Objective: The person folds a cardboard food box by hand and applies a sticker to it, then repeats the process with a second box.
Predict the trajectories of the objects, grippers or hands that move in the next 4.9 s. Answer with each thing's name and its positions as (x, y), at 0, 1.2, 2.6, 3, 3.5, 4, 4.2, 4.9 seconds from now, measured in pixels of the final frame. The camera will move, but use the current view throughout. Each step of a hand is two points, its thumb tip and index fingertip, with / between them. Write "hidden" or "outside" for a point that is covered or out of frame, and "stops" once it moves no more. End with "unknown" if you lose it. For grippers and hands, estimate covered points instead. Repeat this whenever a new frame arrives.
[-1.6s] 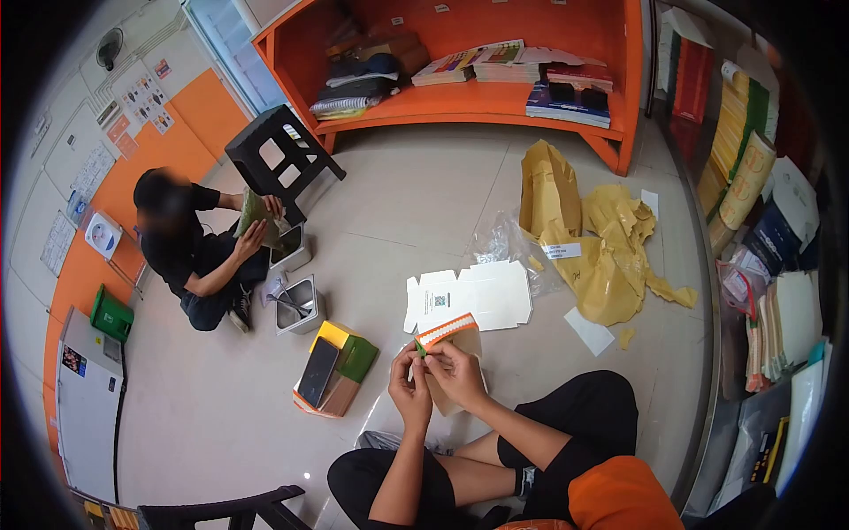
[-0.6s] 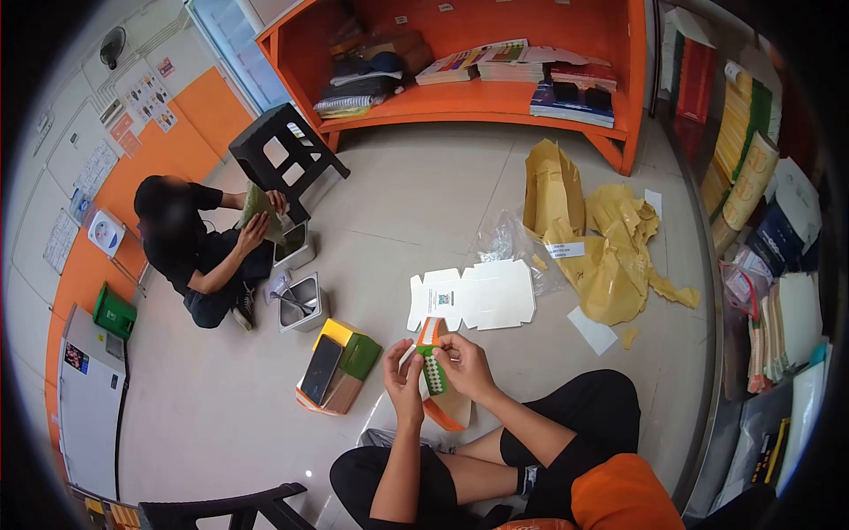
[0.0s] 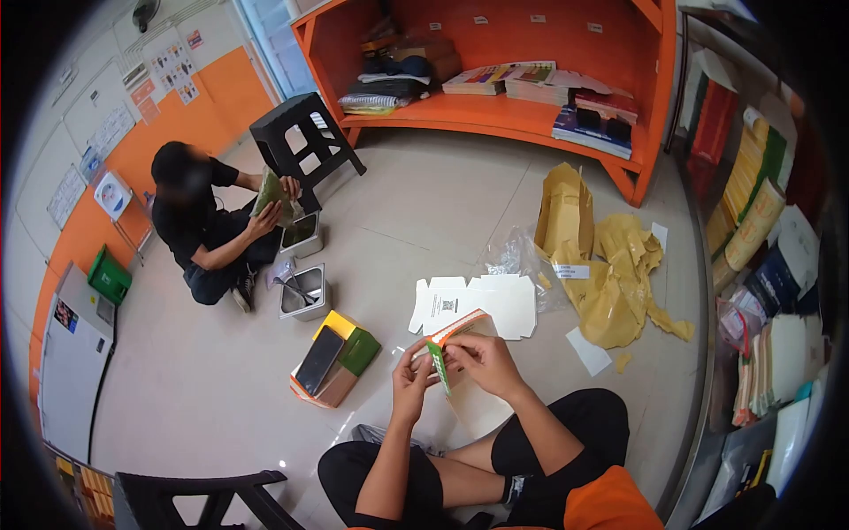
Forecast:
folded orange, green and yellow food box: (467, 371) (449, 391) (423, 367) (458, 370) (419, 381) (442, 344) (395, 312) (334, 357)
black smartphone: (320, 360) (320, 360) (320, 360) (320, 360) (320, 360) (322, 358) (327, 352) (286, 393)
left hand: (427, 356)/(429, 342) (424, 359)/(420, 358) (363, 357)/(356, 331) (406, 356)/(418, 356) (352, 354)/(339, 331) (339, 370)/(301, 341) (330, 367)/(308, 352) (295, 392)/(280, 410)
right hand: (447, 350)/(441, 341) (450, 351)/(446, 352) (451, 371)/(435, 342) (456, 354)/(468, 316) (469, 396)/(438, 392) (437, 397)/(432, 340) (402, 359)/(381, 301) (351, 354)/(315, 348)

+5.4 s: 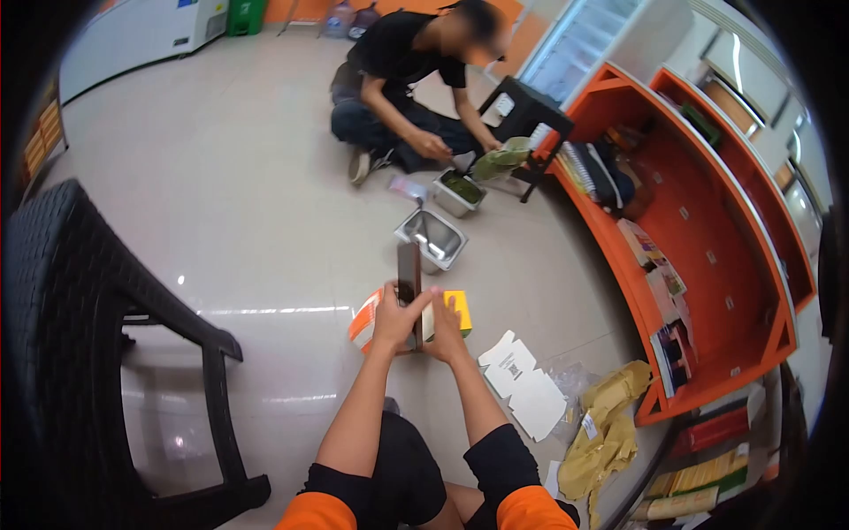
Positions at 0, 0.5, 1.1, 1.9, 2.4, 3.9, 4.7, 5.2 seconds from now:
black smartphone: (409, 285) (419, 311) (433, 313) (421, 314) stops
bunch of flat white box blanks: (523, 384) (523, 384) (523, 384) (525, 388) (543, 379) stops
left hand: (433, 292)/(406, 285) (425, 340)/(406, 295) (439, 359)/(431, 283) (484, 379)/(485, 351) (509, 359)/(501, 335) (502, 360)/(499, 340) stops
right hand: (417, 344)/(437, 289) (447, 331)/(466, 310) (546, 430)/(562, 426) (541, 419)/(552, 418) (565, 410)/(582, 408) stops

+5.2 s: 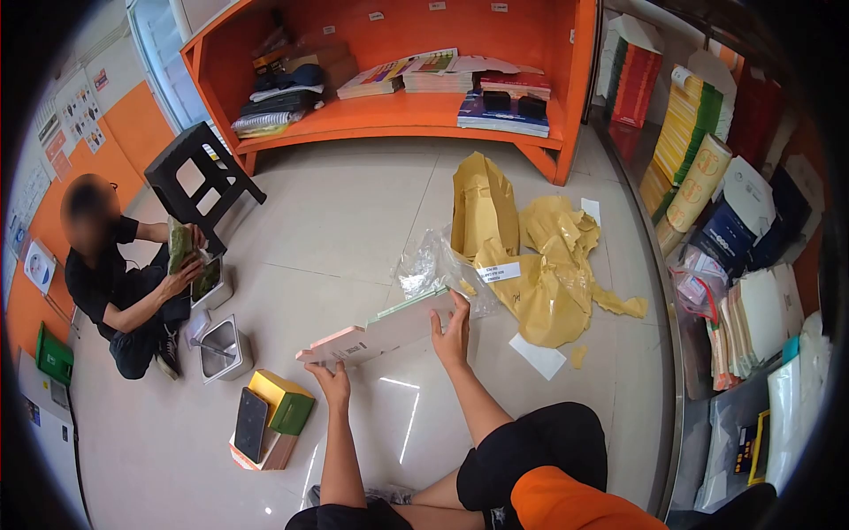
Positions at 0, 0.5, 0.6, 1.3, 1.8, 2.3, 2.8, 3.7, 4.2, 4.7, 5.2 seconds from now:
bunch of flat white box blanks: (382, 334) (382, 334) (382, 334) (392, 329) (410, 378) (542, 493) (509, 499) (550, 494) (552, 502) (572, 505) (512, 501)
left hand: (338, 361)/(314, 352) (338, 361)/(313, 352) (338, 361)/(313, 352) (349, 357)/(322, 339) (331, 402)/(328, 381) outside/(478, 509) (474, 525)/(471, 513) (538, 521)/(537, 511) (492, 529)/(484, 514) (518, 511)/(507, 495) (512, 514)/(506, 498)
right hand: (432, 312)/(452, 292) (431, 313)/(453, 291) (432, 313)/(453, 292) (458, 312)/(470, 302) (519, 360)/(516, 331) (630, 456)/(635, 431) (545, 492)/(584, 439) (557, 512)/(573, 480) (622, 499)/(623, 464) outside/(618, 517) outside/(496, 507)

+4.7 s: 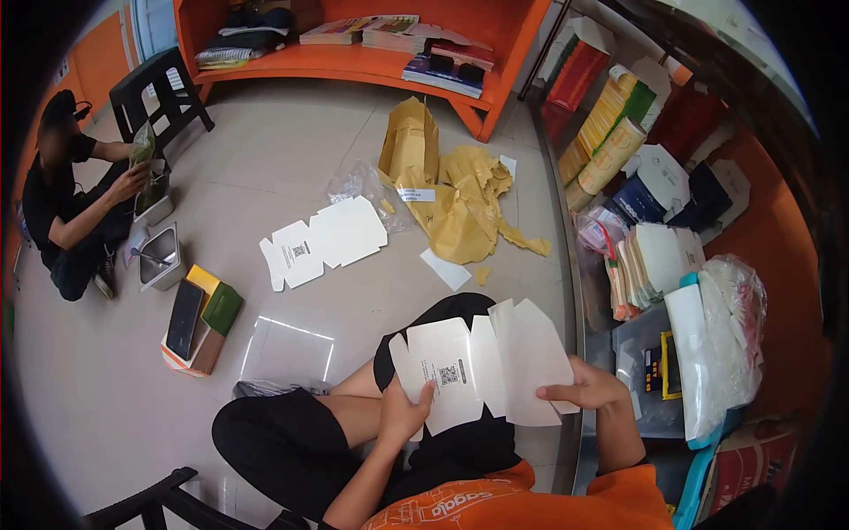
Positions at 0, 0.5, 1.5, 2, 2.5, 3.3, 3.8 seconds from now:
bunch of flat white box blanks: (480, 368) (424, 369) (445, 355) (451, 351) (436, 371) (419, 372) (415, 369)
left hand: (431, 383)/(420, 369) (426, 391)/(419, 377) (375, 348)/(362, 341) (380, 349)/(369, 341) (373, 375)/(362, 358) (358, 375)/(332, 342) (357, 368)/(345, 351)
right hand: (538, 393)/(527, 380) (429, 410)/(410, 370) (506, 352)/(498, 345) (515, 339)/(524, 312) (509, 339)/(502, 291) (509, 341)/(503, 319) (505, 353)/(497, 341)

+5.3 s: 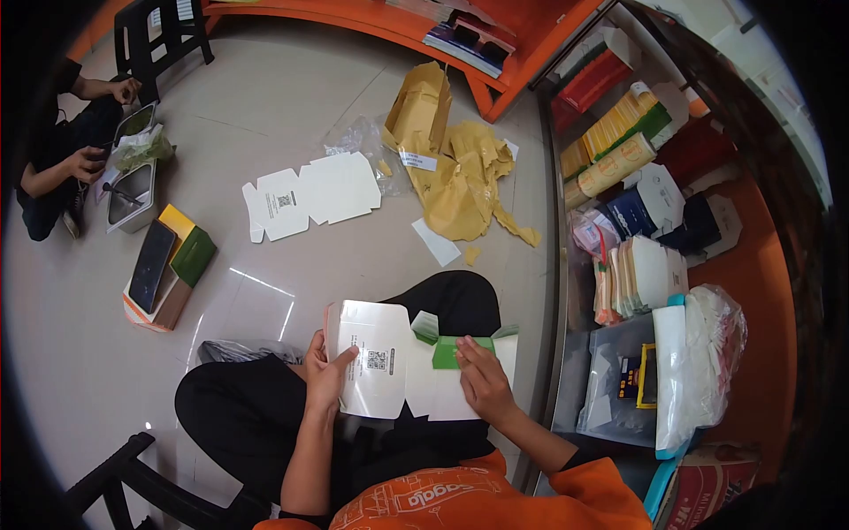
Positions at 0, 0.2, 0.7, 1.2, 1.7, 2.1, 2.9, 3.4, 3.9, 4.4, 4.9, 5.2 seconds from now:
bunch of flat white box blanks: (414, 364) (415, 365) (409, 377) (421, 366) (436, 376) (439, 375) (443, 381) (454, 389) (460, 399) (447, 368) (442, 334) (438, 326)
left hand: (356, 349)/(345, 331) (356, 348)/(345, 331) (355, 362)/(337, 338) (367, 358)/(352, 337) (386, 357)/(362, 329) (372, 346)/(363, 323) (369, 351)/(362, 353) (381, 373)/(376, 370) (378, 378)/(382, 372) (379, 358)/(367, 349) (365, 330)/(364, 315) (367, 337)/(365, 319)
right hand: (468, 367)/(460, 353) (458, 379)/(459, 357) (433, 371)/(445, 294) (400, 394)/(419, 357) (410, 342)/(405, 310) (414, 340)/(408, 317) (411, 349)/(410, 332) (429, 358)/(425, 341) (422, 404)/(413, 379) (413, 410)/(405, 374) (420, 396)/(408, 378) (419, 387)/(410, 375)

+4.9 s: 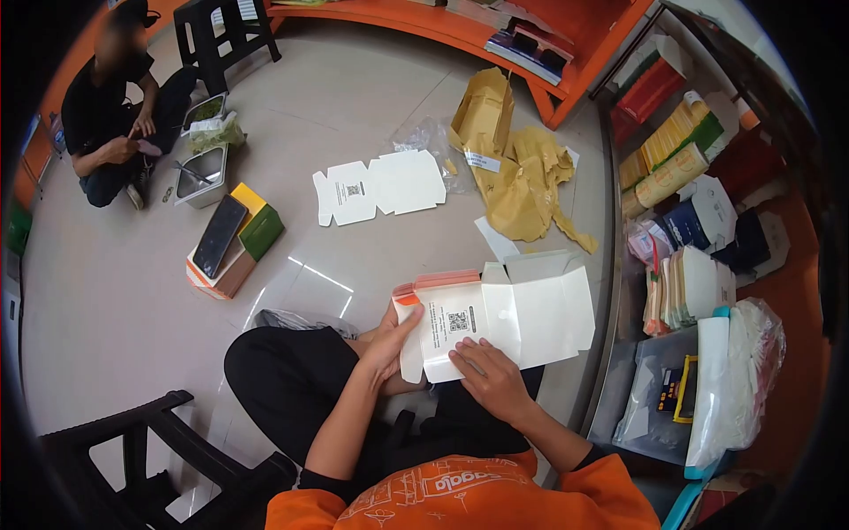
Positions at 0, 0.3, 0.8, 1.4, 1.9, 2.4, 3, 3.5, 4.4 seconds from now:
bunch of flat white box blanks: (494, 318) (491, 311) (494, 314) (488, 300) (487, 298) (483, 299) (488, 301) (477, 296) (488, 297)
left hand: (422, 306)/(423, 294) (423, 316)/(423, 301) (429, 319)/(431, 311) (433, 322)/(428, 309) (444, 339)/(433, 312) (440, 340)/(433, 318) (439, 343)/(434, 320) (402, 345)/(389, 312) (415, 335)/(408, 331)
right hand: (465, 377)/(457, 358) (466, 368)/(459, 354) (460, 374)/(457, 365) (466, 361)/(482, 332) (458, 337)/(471, 290) (494, 340)/(486, 302) (506, 338)/(510, 311) (497, 323)/(505, 271) (498, 328)/(515, 280)

